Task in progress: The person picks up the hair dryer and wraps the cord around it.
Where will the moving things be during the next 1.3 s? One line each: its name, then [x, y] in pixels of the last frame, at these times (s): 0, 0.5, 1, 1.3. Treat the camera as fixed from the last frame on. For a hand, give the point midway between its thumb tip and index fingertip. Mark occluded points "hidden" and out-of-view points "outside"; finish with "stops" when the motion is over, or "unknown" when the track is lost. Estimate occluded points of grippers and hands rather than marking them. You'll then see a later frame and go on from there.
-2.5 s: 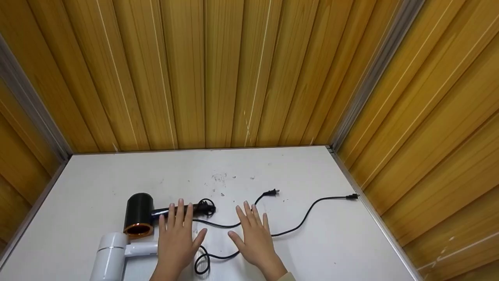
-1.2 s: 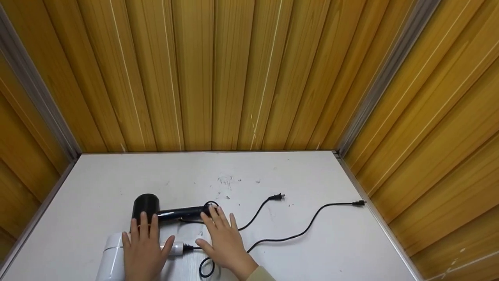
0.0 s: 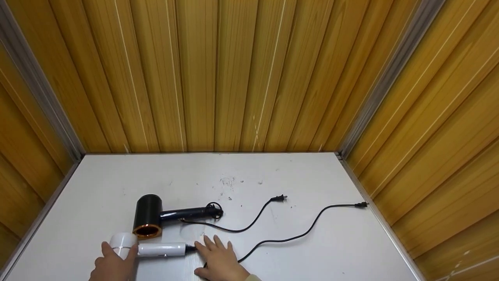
white hair dryer with black cord: [134, 250] [137, 254] [148, 250] [158, 244]
left hand: [125, 250] [134, 267] [143, 263] [151, 253]
right hand: [198, 260] [208, 262] [218, 253] [225, 240]

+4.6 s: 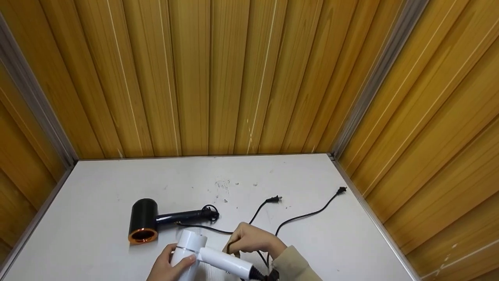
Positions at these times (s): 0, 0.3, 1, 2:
white hair dryer with black cord: [198, 253] [197, 256] [190, 250] [177, 228]
left hand: [192, 252] [191, 256] [183, 253] [166, 238]
right hand: [231, 255] [239, 253] [235, 259] [235, 268]

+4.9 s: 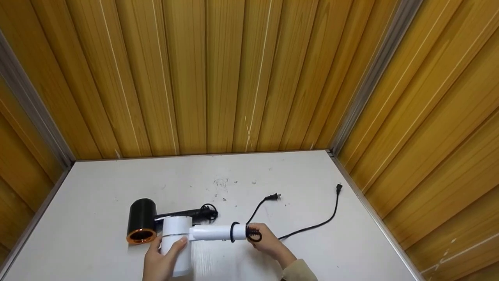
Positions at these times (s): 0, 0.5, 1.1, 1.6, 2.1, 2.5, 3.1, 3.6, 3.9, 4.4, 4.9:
white hair dryer with black cord: [188, 233] [191, 242] [193, 247] [192, 245] [187, 240] [188, 237] [187, 227] [183, 223] [181, 222] [181, 224] [184, 227]
left hand: [179, 237] [183, 242] [184, 247] [184, 245] [178, 241] [178, 239] [177, 231] [171, 228] [169, 229] [169, 231] [172, 235]
right hand: [248, 238] [252, 230] [251, 229] [250, 229] [246, 233] [243, 237] [236, 242] [233, 248] [234, 249] [237, 249] [241, 238]

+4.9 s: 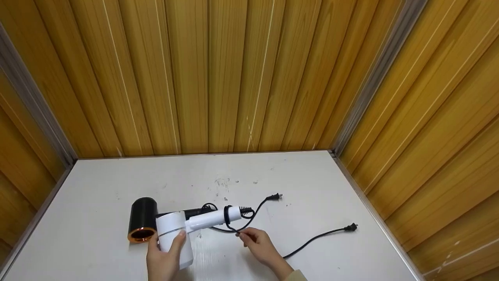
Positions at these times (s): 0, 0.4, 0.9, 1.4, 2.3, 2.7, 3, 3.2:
white hair dryer with black cord: [185, 226] [187, 227] [189, 232] [189, 237] [190, 223] [188, 217] [183, 215] [183, 215]
left hand: [173, 233] [175, 233] [177, 236] [179, 238] [180, 227] [177, 221] [172, 220] [171, 219]
right hand: [242, 237] [244, 229] [246, 220] [245, 219] [238, 221] [236, 221] [233, 226] [233, 230]

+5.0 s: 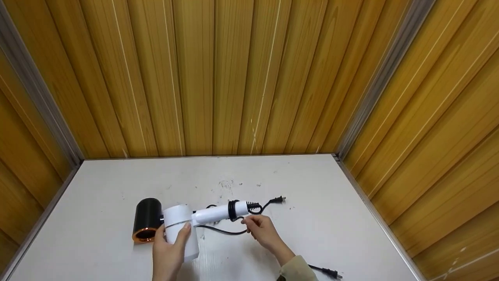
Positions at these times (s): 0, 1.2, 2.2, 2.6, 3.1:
white hair dryer with black cord: [191, 219] [198, 235] [197, 239] [197, 235] [193, 227]
left hand: [181, 224] [189, 234] [190, 237] [187, 236] [183, 231]

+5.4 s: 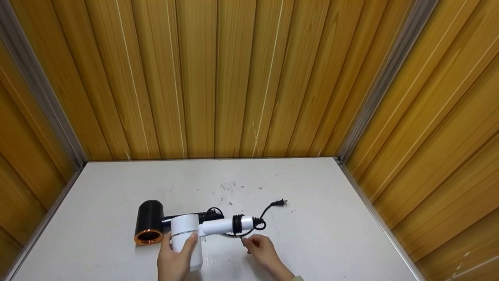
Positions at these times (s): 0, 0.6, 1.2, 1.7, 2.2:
white hair dryer with black cord: [197, 229] [202, 235] [202, 240] [206, 246] [204, 246]
left hand: [187, 233] [191, 235] [194, 239] [198, 242] [198, 242]
right hand: [248, 245] [256, 242] [253, 230] [250, 230] [248, 229]

